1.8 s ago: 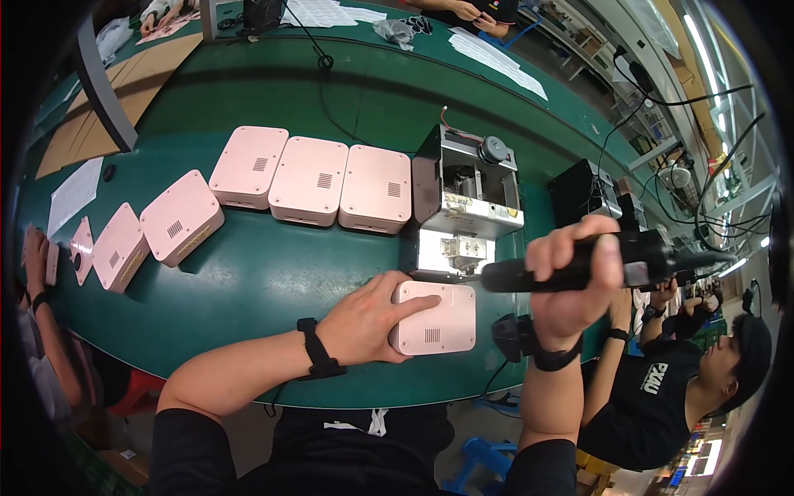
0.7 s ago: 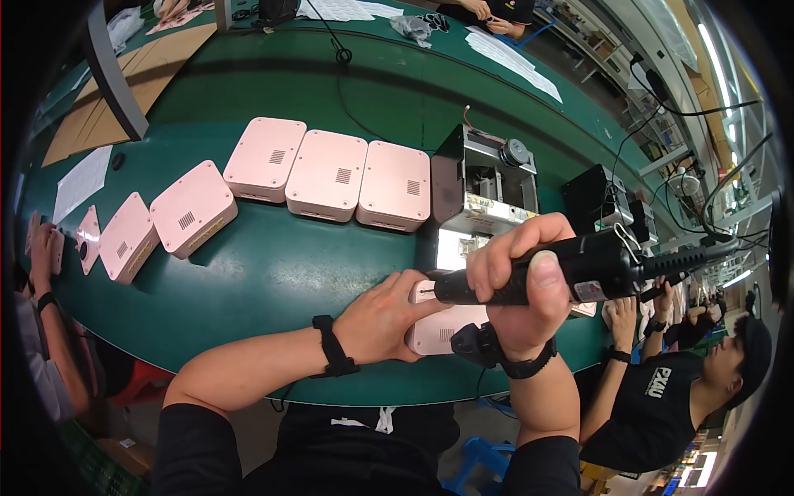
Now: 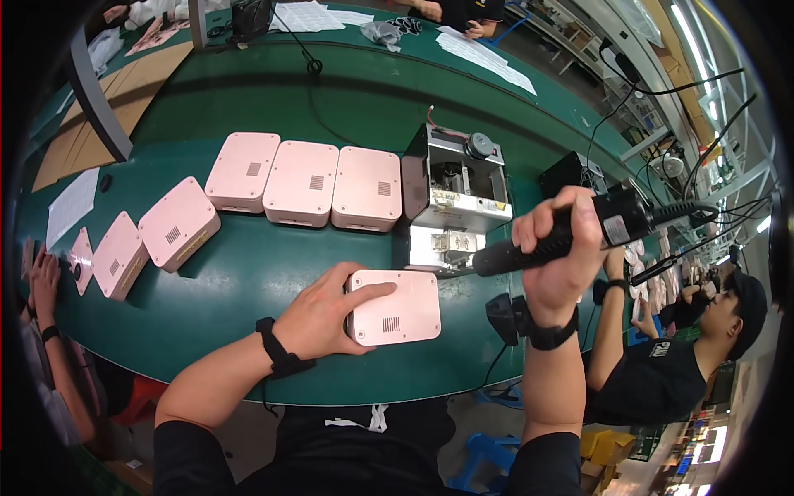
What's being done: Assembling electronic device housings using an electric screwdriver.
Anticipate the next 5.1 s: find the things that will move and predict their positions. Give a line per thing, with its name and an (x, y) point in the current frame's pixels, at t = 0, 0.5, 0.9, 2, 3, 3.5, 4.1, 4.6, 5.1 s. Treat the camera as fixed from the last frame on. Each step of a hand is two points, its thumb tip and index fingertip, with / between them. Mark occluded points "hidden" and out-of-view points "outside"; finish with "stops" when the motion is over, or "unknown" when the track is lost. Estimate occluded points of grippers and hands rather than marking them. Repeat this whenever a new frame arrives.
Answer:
black electric screwdriver: (564, 233) (544, 313) (548, 303) (506, 346) (545, 347) (525, 353) (545, 353) (649, 426) (585, 407)
pink device housing: (393, 306) (392, 305) (391, 306) (392, 305) (434, 307) (436, 309) (442, 306) (523, 339) (575, 290)
left hand: (367, 344)/(391, 288) (365, 343)/(393, 287) (367, 343)/(393, 287) (369, 343)/(393, 288) (412, 343)/(437, 289) (412, 344)/(439, 291) (414, 345)/(440, 286) (502, 349)/(497, 309) (440, 302)/(437, 276)
right hand: (588, 199)/(559, 198) (568, 302)/(538, 286) (571, 286)/(542, 271) (515, 360)/(499, 318) (602, 352)/(554, 316) (569, 369)/(533, 326) (557, 378)/(532, 328) (670, 448)/(653, 415) (594, 416)/(590, 387)

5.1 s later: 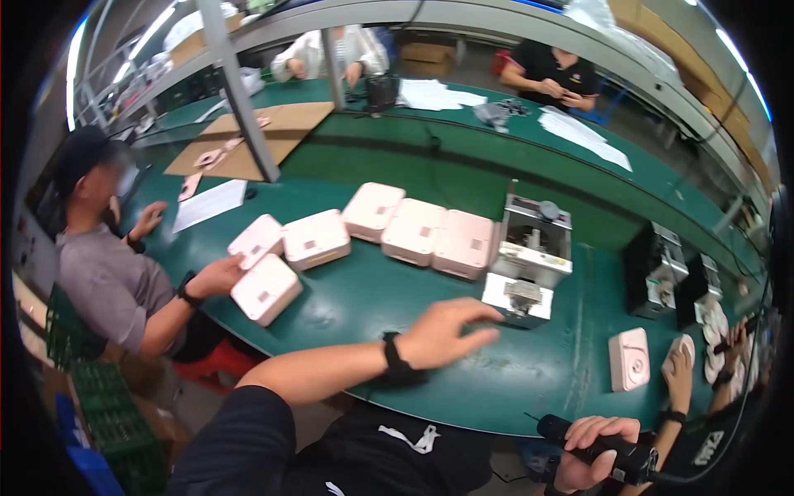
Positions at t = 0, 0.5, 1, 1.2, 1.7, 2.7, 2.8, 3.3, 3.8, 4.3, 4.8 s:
black electric screwdriver: (598, 448) (570, 401) (572, 392) (581, 395) (575, 390) (574, 373) (576, 375) (602, 369) (588, 260) (575, 290) (571, 293)
pink device housing: (266, 289) (276, 312) (366, 340) (366, 340) (366, 340) (366, 340) (366, 340) (371, 344) (469, 349) stops
pink device housing: (316, 239) (316, 239) (316, 239) (319, 252) (449, 226) stops
pink device housing: (258, 239) (258, 239) (258, 239) (258, 239) (258, 239) (330, 197) (330, 200) (316, 213) stops
left hand: (493, 338)/(496, 318) (291, 344)/(275, 301) (310, 277)/(319, 227) (314, 286)/(330, 235) (456, 263)/(449, 215) (345, 213)/(325, 193) (344, 216)/(325, 196) (356, 377)/(368, 314) (441, 378)/(474, 331) stops
right hand: (603, 457)/(608, 430) (574, 391)/(576, 380) (579, 377)/(582, 370) (594, 383)/(592, 376) (585, 371)/(581, 369) (579, 354)/(578, 352) (581, 354)/(580, 352) (633, 361)/(618, 347) (597, 227)/(587, 231) (585, 262)/(576, 262) (585, 268)/(574, 269)

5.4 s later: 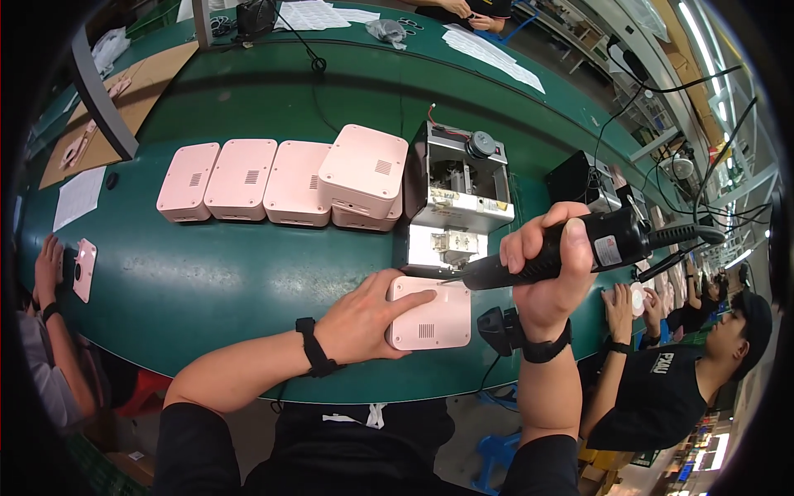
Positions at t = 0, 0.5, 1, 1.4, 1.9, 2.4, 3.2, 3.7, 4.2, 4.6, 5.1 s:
black electric screwdriver: (556, 252) (538, 255) (561, 250) (535, 264) (567, 257) (569, 290) (561, 301) (553, 293) (510, 349) (555, 307) (543, 312)
pink device housing: (429, 312) (429, 313) (451, 316) (453, 316) (431, 320) (404, 304) stops
left hand: (404, 348)/(433, 295) (407, 349)/(435, 294) (427, 350)/(456, 297) (424, 350)/(455, 300) (403, 352)/(435, 300) (379, 341)/(404, 285) unknown
right hand: (576, 220)/(550, 216) (551, 226)/(529, 223) (590, 214)/(559, 211) (546, 242)/(521, 235) (589, 222)/(562, 214) (603, 262)/(568, 254) (594, 283)/(563, 269) (602, 261)/(558, 253) (538, 358)/(513, 316) (600, 294)/(557, 270) (608, 284)/(555, 268)

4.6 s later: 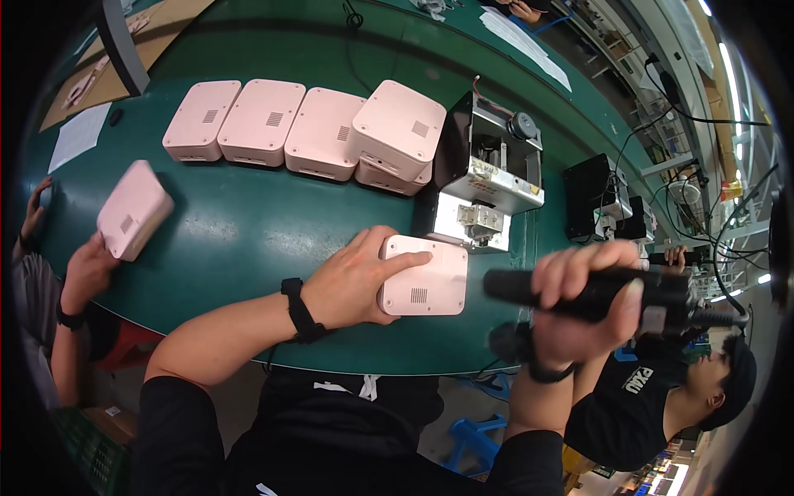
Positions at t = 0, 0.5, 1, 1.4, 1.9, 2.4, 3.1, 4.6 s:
black electric screwdriver: (588, 295) (576, 298) (518, 336) (492, 333) (595, 461) (571, 428) (546, 341) (575, 253)
pink device housing: (423, 275) (420, 275) (419, 275) (416, 275) (492, 315) (578, 267) (578, 267) hidden
pink device housing: (134, 210) (134, 210) (134, 210) (134, 210) (134, 210) (134, 210) (393, 317) (456, 287)
left hand: (388, 312)/(427, 257) (390, 311)/(426, 256) (393, 312)/(428, 257) (390, 311)/(425, 256) (470, 301)/(463, 308) (455, 296)/(461, 261) (305, 346)/(335, 317) (374, 329)/(416, 286)
right hand: (633, 288)/(593, 259) (641, 280)/(592, 257) (572, 392)/(535, 299) (518, 368)/(495, 299) outside/(586, 453) (546, 440)/(563, 412) (524, 319)/(539, 312) (590, 224)/(570, 218)

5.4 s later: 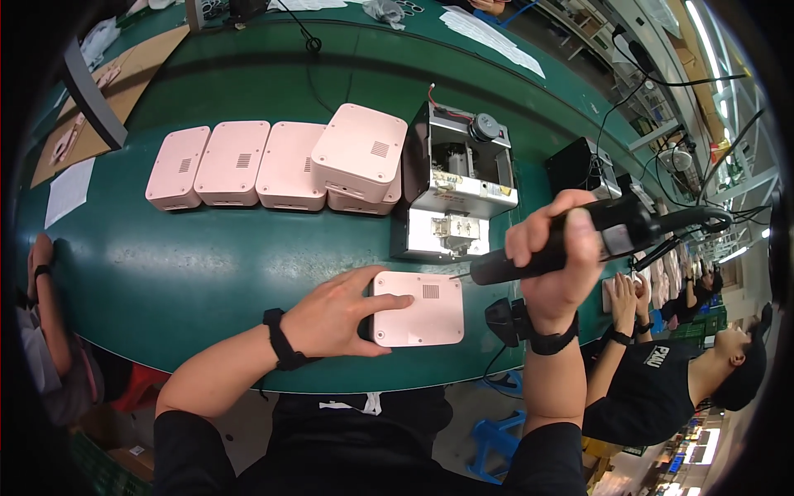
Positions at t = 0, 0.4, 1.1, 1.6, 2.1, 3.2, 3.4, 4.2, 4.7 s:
black electric screwdriver: (564, 244) (569, 214) (534, 234) (565, 220) (521, 239) (577, 289) (570, 303) (589, 235) (534, 335)
pink device housing: (417, 309) (435, 301) (436, 303) (453, 306) (451, 306) (403, 298) stops
left hand: (385, 347)/(413, 301) (401, 339)/(431, 293) (406, 342)/(434, 295) (423, 340)/(451, 297) (422, 344)/(451, 299) (364, 337)/(393, 289) (364, 336)/(394, 289) (371, 339)/(396, 292) (372, 336)/(397, 289)
right hand: (576, 211)/(556, 208) (590, 176)/(563, 173) (542, 200)/(524, 198) (589, 186)/(563, 181) (518, 217)/(500, 209) (615, 255)/(578, 243) (603, 283)/(567, 267) (630, 202)/(592, 186) (602, 331)/(551, 288)

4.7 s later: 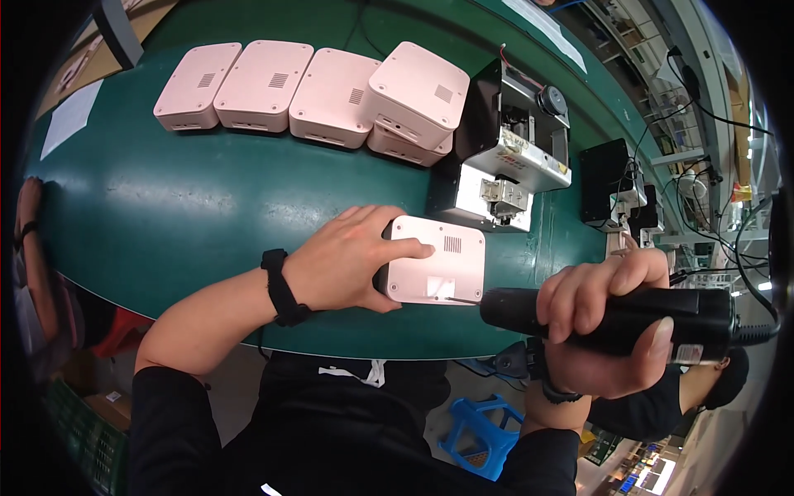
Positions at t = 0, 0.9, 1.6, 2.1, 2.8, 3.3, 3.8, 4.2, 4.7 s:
black electric screwdriver: (605, 317) (631, 237) (545, 329) (487, 306) (599, 359) (610, 350) (587, 302) (572, 292) (579, 284)
pink device housing: (196, 87) (196, 87) (196, 87) (196, 87) (196, 87) (196, 87) (196, 87) (180, 126) (394, 285)
pink device housing: (434, 262) (437, 264) (442, 259) (432, 251) (455, 270) (601, 261) stops
left hand: (390, 298)/(427, 250) (395, 302)/(428, 255) (395, 299)/(430, 251) (393, 298)/(429, 255) (463, 262)/(453, 262) (522, 273)/(518, 294) (273, 165)/(261, 126) (194, 177)/(168, 131) (352, 338)/(391, 286)
right hand: (673, 320)/(624, 272) (684, 222)/(648, 196) (619, 381)/(567, 265) (409, 321)/(445, 261) (611, 345)/(587, 328) (619, 336)/(605, 321) (602, 291)/(601, 274) (587, 272)/(585, 264) (588, 263)/(587, 255)

